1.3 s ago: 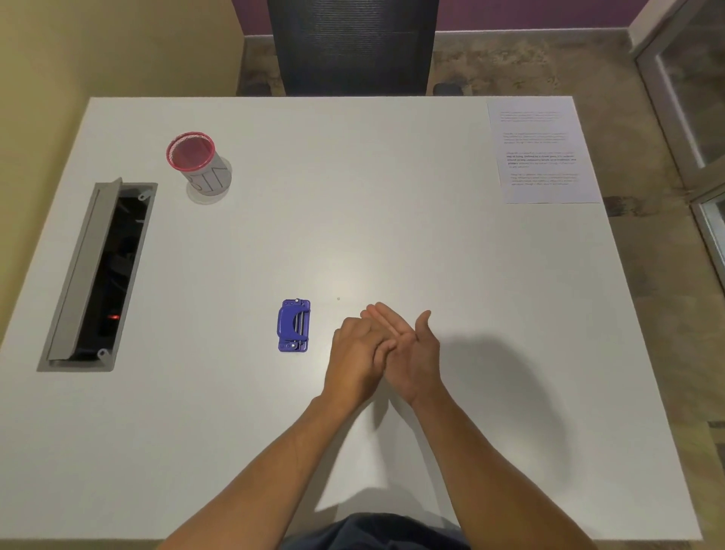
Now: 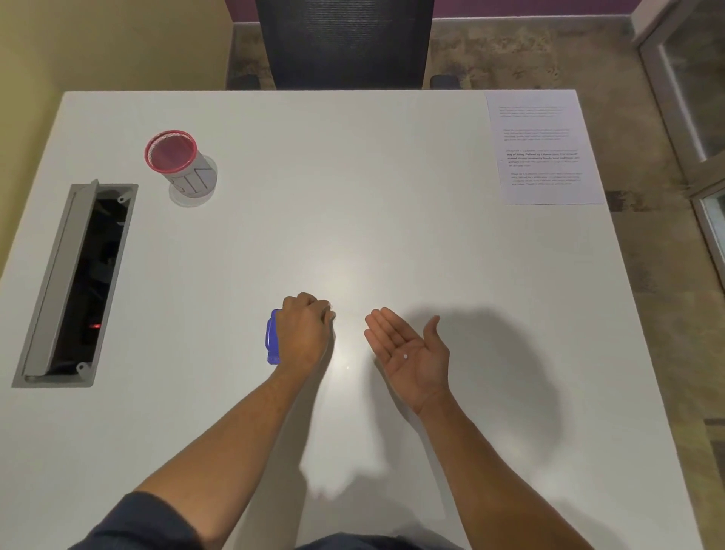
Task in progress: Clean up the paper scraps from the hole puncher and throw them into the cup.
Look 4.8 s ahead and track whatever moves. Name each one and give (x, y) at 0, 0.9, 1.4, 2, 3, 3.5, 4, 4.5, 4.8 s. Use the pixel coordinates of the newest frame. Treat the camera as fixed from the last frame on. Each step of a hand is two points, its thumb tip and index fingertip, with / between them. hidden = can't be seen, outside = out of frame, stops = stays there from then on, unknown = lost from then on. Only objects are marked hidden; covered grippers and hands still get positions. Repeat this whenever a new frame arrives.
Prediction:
blue hole puncher: (275, 336) (275, 336) (275, 336) (275, 336) (266, 327) (194, 274) (185, 254) (181, 254) (180, 252)
small white paper scrap: (406, 356) (406, 356) (398, 357) (391, 358) (360, 345) (301, 289) (255, 233) (220, 159) hidden
small white paper scrap: hidden hidden hidden (392, 355) (358, 342) (297, 284) (253, 228) (220, 155) hidden
left hand: (326, 312)/(325, 314) (317, 316)/(323, 318) (379, 345)/(385, 355) (376, 346)/(378, 349) (253, 327)/(260, 320) (181, 270)/(188, 261) (174, 252)/(181, 244) (213, 269)/(166, 247) (207, 266)/(171, 247)
right hand: (427, 313)/(378, 317) (427, 313)/(379, 317) (421, 316)/(376, 318) (417, 317)/(368, 316) (377, 301)/(333, 307) (313, 244)/(274, 257) (261, 187)/(225, 202) (217, 107)/(194, 122) (176, 82)/(170, 100)

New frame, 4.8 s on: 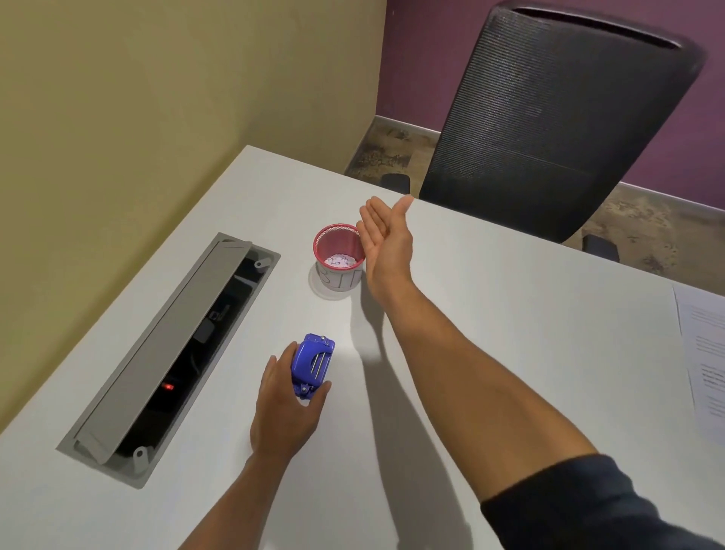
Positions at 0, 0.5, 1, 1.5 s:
blue hole puncher: (312, 364) (312, 363) (314, 366) (322, 378)
left hand: (328, 384)/(298, 347) (327, 382)/(296, 346) (330, 385)/(301, 344) (401, 443)/(365, 379)
right hand: (399, 199)/(370, 204) (350, 190)/(335, 186) (413, 278)/(416, 258) (517, 447)/(538, 418)

